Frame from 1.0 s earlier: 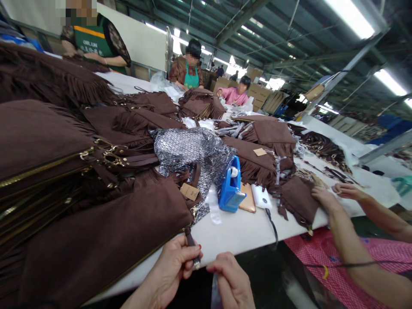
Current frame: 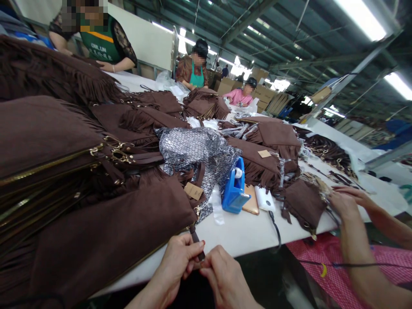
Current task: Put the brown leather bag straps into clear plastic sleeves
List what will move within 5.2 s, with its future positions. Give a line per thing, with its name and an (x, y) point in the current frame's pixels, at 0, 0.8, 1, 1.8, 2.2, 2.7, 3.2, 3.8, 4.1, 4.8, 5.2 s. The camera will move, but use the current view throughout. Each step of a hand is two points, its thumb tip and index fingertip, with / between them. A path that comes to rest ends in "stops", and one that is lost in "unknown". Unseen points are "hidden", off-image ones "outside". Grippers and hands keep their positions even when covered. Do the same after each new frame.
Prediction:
small clear plastic sleeve: (205, 268) hidden hidden (226, 276) (225, 279) (213, 277) (216, 287) stops
left hand: (205, 239)/(198, 252) (206, 239)/(202, 252) (204, 240)/(202, 254) (204, 239)/(199, 254) (208, 246)/(205, 247) (216, 268)/(212, 251) (213, 261)/(208, 251) (208, 242)/(204, 248) (209, 246)/(204, 243) (212, 246)/(208, 248) (212, 247)/(208, 251)
right hand: (209, 269)/(206, 273) (209, 266)/(202, 264) (209, 264)/(203, 271) (221, 268)/(216, 266) (219, 282)/(213, 252) (205, 282)/(211, 238) (233, 271)/(227, 269) (212, 282)/(214, 295) (211, 286)/(215, 297) (210, 287)/(215, 297) (209, 283)/(214, 293)

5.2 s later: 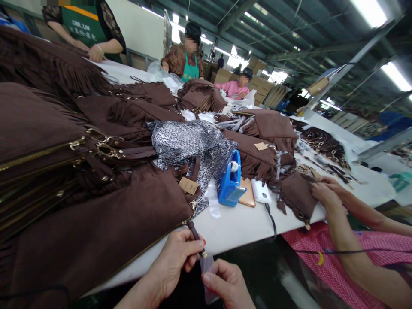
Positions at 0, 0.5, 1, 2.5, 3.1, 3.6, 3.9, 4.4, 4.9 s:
small clear plastic sleeve: (209, 277) (210, 274) (209, 274) (208, 272) (207, 272) (207, 275) (209, 276) (209, 270) (206, 256)
left hand: (207, 240)/(203, 244) (206, 239)/(202, 245) (206, 233)/(201, 243) (206, 234)/(199, 242) (205, 234)/(200, 243) (204, 235)/(200, 244) (205, 234)/(200, 245) (203, 232)/(201, 242) (190, 222)/(192, 227)
right hand: (204, 276)/(210, 285) (206, 266)/(210, 277) (203, 272)/(211, 280) (203, 274)/(212, 283) (204, 278)/(212, 288) (203, 279)/(211, 289) (204, 274)/(210, 285) (201, 261)/(208, 270) (197, 245)/(203, 253)

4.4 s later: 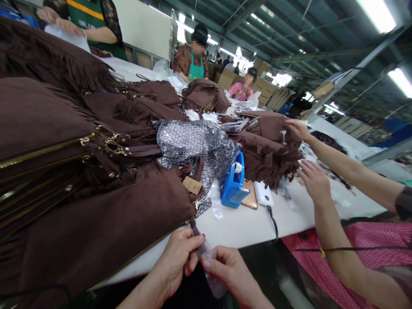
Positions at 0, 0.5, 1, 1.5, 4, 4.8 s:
brown fringed suede bag: (109, 230) (110, 231) (109, 231) (110, 232) (126, 205) (125, 209)
small clear plastic sleeve: (212, 270) (209, 256) (206, 248) (205, 245) (186, 238) (188, 229)
left hand: (206, 232)/(204, 242) (193, 222)/(195, 226) (190, 220)/(197, 227) (192, 221)/(201, 227) unknown
right hand: (204, 261)/(210, 270) (200, 244)/(206, 252) (194, 232)/(200, 240) (191, 220)/(195, 229) (190, 228)/(197, 230) (191, 227)/(196, 227)

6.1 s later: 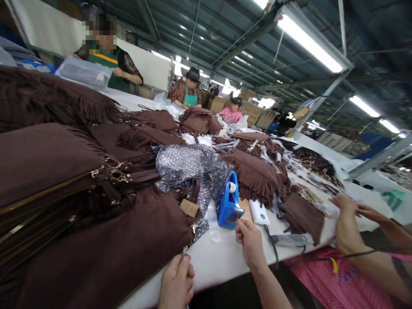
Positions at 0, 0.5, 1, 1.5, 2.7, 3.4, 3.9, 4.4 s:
brown fringed suede bag: (113, 251) (110, 257) (112, 257) (110, 259) (110, 262) (110, 261) (112, 261) (109, 266)
small clear plastic sleeve: (185, 262) (186, 261) (185, 266) (186, 284) (186, 272) (186, 283) (184, 291) (182, 291)
left hand: (191, 252)/(189, 266) (189, 255)/(192, 265) (191, 262)/(194, 264) (184, 252)/(192, 260) unknown
right hand: (236, 219)/(237, 226) (192, 257)/(193, 263) (186, 257)/(193, 258) (188, 256)/(194, 257) (188, 256)/(195, 257) (195, 260)/(192, 254) (192, 264)/(190, 261) (187, 265)/(188, 262)

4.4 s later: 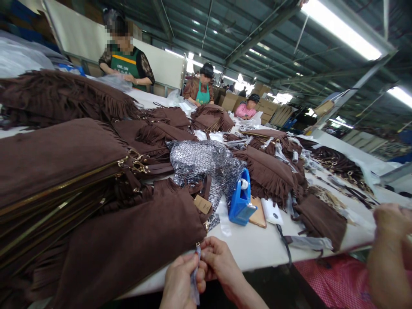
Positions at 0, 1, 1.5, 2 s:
brown fringed suede bag: (132, 243) (132, 241) (147, 229) (174, 191)
small clear plastic sleeve: (195, 275) (192, 276) (210, 252) (210, 207)
right hand: (200, 252)/(200, 250) (199, 250)/(194, 247) (207, 247)/(215, 225) (208, 220)/(217, 189)

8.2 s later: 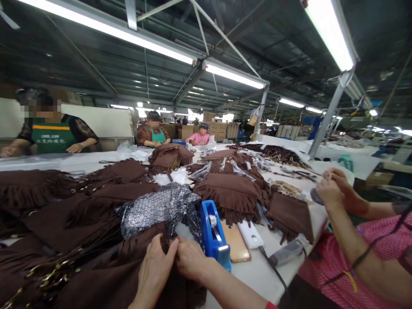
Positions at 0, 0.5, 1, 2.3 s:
brown fringed suede bag: (122, 275) (121, 267) (113, 275) (110, 285)
left hand: (171, 241)/(165, 239) (158, 232)/(160, 239) (154, 238)/(155, 248) (154, 242)/(156, 252)
right hand: (173, 256)/(168, 251) (186, 224)/(182, 223) (181, 225)/(182, 221) unknown

